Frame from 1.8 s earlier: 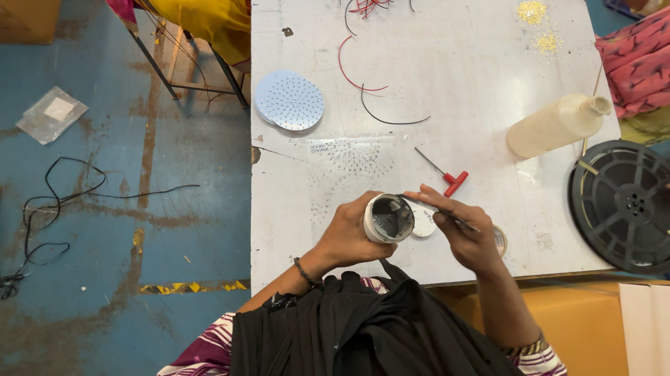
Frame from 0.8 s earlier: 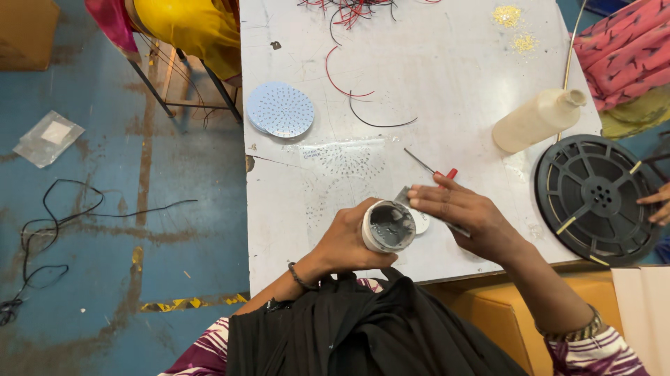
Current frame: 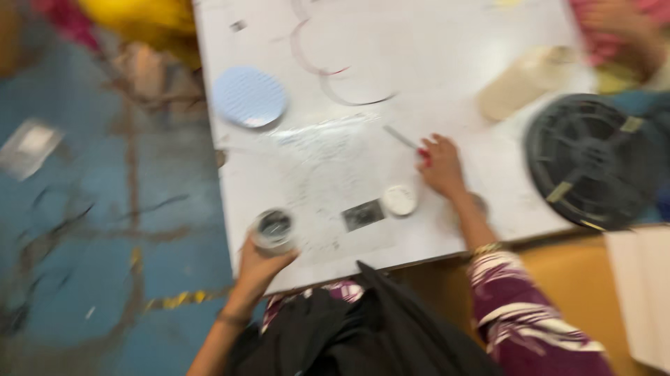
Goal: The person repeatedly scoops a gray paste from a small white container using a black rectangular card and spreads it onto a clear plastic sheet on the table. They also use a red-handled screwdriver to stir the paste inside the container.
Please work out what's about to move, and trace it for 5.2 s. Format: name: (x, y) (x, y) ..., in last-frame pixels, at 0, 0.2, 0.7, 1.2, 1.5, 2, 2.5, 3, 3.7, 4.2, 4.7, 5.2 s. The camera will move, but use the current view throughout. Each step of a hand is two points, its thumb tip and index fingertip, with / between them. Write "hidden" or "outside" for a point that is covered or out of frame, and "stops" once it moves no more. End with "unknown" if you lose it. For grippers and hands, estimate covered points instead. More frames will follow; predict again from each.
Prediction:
small white paste container: (273, 231) (293, 218) (280, 227) (281, 245) (285, 235) (291, 213) (297, 225) (301, 208) (311, 176) (303, 178) (301, 200) (304, 213)
red T-handle screwdriver: (416, 149) (411, 142) (405, 160) (337, 204) (347, 215) (347, 213) (355, 213) (361, 211) (356, 195) (342, 186) (321, 196) (331, 224)
left hand: (299, 251)/(282, 222) (305, 238)/(283, 203) (276, 269)/(295, 216) (253, 288)/(295, 265) (270, 285)/(305, 242) (292, 257)/(309, 208) (294, 266)/(313, 219) (314, 228)/(298, 185) (315, 184)/(302, 154) (296, 176)/(296, 161) (317, 217)/(296, 184) (317, 233)/(306, 196)
right hand: (420, 166)/(425, 144) (425, 166)/(415, 143) (411, 169)/(394, 151) (365, 201)/(314, 203) (380, 221)/(325, 215) (356, 228)/(335, 210) (377, 219)/(339, 208) (360, 218)/(349, 211) (348, 196)/(342, 197) (337, 183)/(326, 186) (326, 202)/(327, 193) (341, 228)/(329, 211)

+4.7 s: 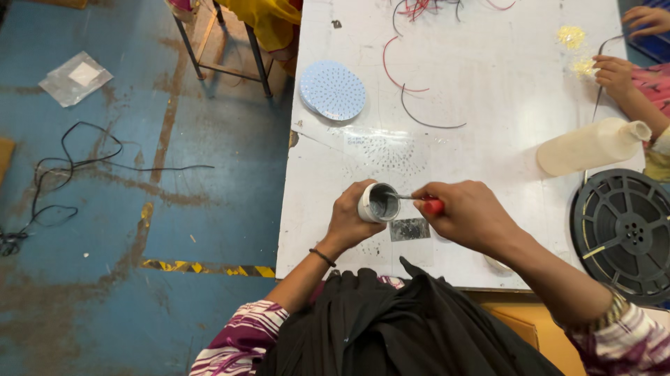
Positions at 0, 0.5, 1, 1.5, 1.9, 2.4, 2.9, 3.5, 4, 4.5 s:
small white paste container: (379, 203) (379, 214) (387, 222) (387, 217) (389, 214) (389, 219) (388, 224) (383, 217) (383, 211) (388, 217)
red T-handle screwdriver: (420, 202) (414, 230) (409, 233) (416, 219) (425, 227) (415, 228) (431, 240) (423, 244) (423, 230) (437, 225)
left hand: (388, 222)/(380, 187) (384, 237)/(387, 200) (394, 238)/(392, 204) (392, 233)/(390, 201) (395, 234)/(394, 199) (395, 236)/(394, 206) (394, 241)/(394, 208) (392, 236)/(392, 203) (382, 223)/(386, 192) (384, 237)/(398, 202)
right hand: (416, 208)/(415, 202) (415, 237)/(407, 219) (407, 234)/(400, 226) (412, 226)/(407, 218) (414, 227)/(409, 220) (410, 234)/(408, 229) (413, 232)/(409, 225) (409, 229)/(412, 228) (409, 236)/(402, 240) (426, 232)/(415, 211)

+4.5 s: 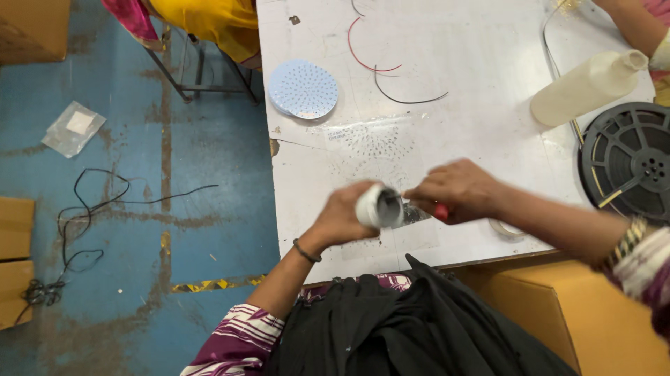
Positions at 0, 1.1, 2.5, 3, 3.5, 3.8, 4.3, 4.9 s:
small white paste container: (379, 207) (381, 199) hidden (330, 229) stops
red T-handle screwdriver: (430, 207) (423, 197) (349, 193) (337, 179) (330, 182) (335, 201) stops
left hand: (379, 228)/(386, 191) (385, 218)/(383, 183) (357, 206)/(342, 178) (347, 180)/(341, 175) (336, 186)/(335, 183) (344, 212)/(341, 199) (345, 216)/(336, 200) (346, 210)/(340, 195)
right hand: (421, 216)/(406, 197) (404, 196)/(402, 193) (348, 195)/(349, 180) (346, 205)/(345, 193) (338, 202)/(336, 196) (331, 212)/(331, 198) (338, 213)/(336, 204) (340, 212)/(338, 214)

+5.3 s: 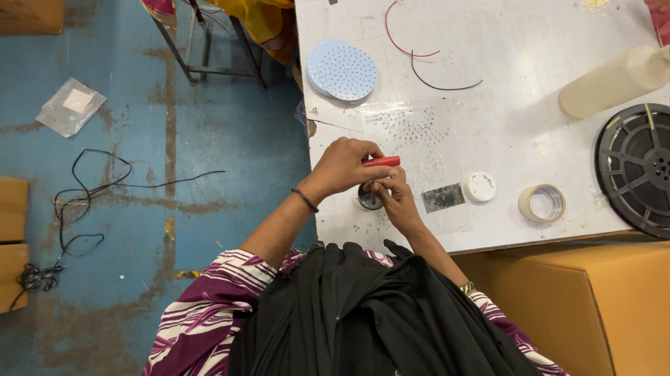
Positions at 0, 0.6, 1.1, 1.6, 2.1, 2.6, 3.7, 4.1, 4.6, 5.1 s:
small white paste container: (370, 198) (370, 198) (370, 198) (370, 198) (370, 198) (370, 198) (371, 184) stops
red T-handle screwdriver: (377, 163) (376, 160) (372, 153) (365, 146) (292, 120) (327, 162) (321, 140) stops
left hand: (391, 174)/(380, 163) (383, 168)/(375, 157) (380, 152)/(371, 145) (365, 144)/(360, 138) (290, 131)/(285, 118) (333, 177)/(325, 171) (385, 206)/(367, 175) (380, 205)/(380, 172) stops
right hand: (374, 185)/(367, 189) (370, 188)/(365, 192) (370, 191)/(366, 196) (369, 191)/(366, 198) (374, 192)/(371, 201) (388, 178)/(379, 192) (426, 156)/(384, 172) (416, 161)/(380, 182) (400, 184)/(388, 181) (397, 221)/(391, 184)

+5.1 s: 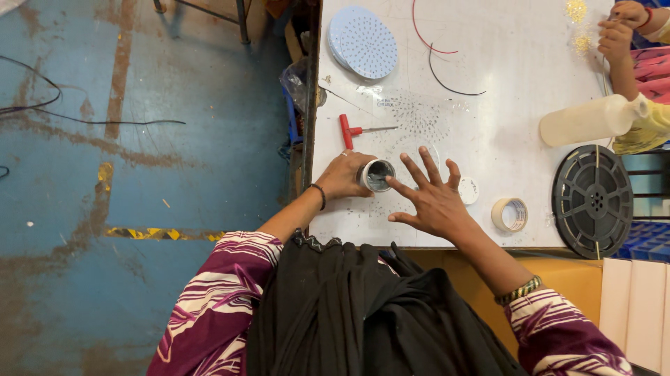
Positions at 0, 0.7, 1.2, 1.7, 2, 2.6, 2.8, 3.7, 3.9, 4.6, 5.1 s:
small white paste container: (377, 175) (373, 176) (375, 175) (374, 175) (374, 175) (376, 175) (377, 176) (373, 173) (376, 175) (379, 198) (414, 208)
left hand: (370, 196)/(378, 167) (371, 196)/(378, 170) (371, 196)/(378, 164) (370, 195)/(378, 166) (369, 197)/(377, 167) (369, 196)/(378, 165) (370, 197)/(379, 167) (369, 195)/(376, 165) (368, 196)/(376, 165) (356, 210)/(360, 172) (354, 237)/(350, 192)
right hand: (389, 219)/(389, 180) (454, 174)/(390, 173) (433, 182)/(382, 176) (404, 203)/(391, 192) (484, 186)/(411, 176) (472, 187)/(435, 157) (442, 178)/(431, 155) (385, 183)/(418, 151) (496, 208)/(442, 163) (550, 338)/(478, 244) (541, 361)/(482, 306)

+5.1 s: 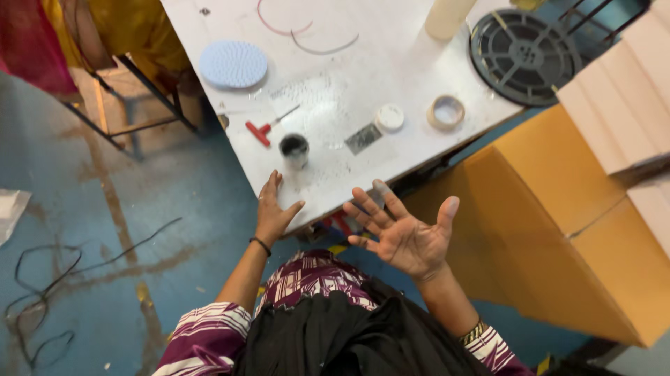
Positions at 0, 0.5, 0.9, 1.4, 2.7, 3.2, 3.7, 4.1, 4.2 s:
left hand: (303, 206)/(275, 173) (299, 198)/(274, 167) (331, 157)/(282, 143) (305, 179)/(287, 139) (310, 177)/(306, 144) (310, 177)/(306, 146) (307, 181)/(299, 149) (313, 184)/(299, 156) (313, 184)/(300, 156)
right hand: (457, 198)/(375, 184) (430, 247)/(392, 218) (366, 203)/(369, 159) (355, 156)/(351, 116) (353, 149)/(349, 109) (312, 155)/(329, 114) (393, 143)/(377, 132) (434, 181)/(395, 162) (430, 185)/(415, 172)

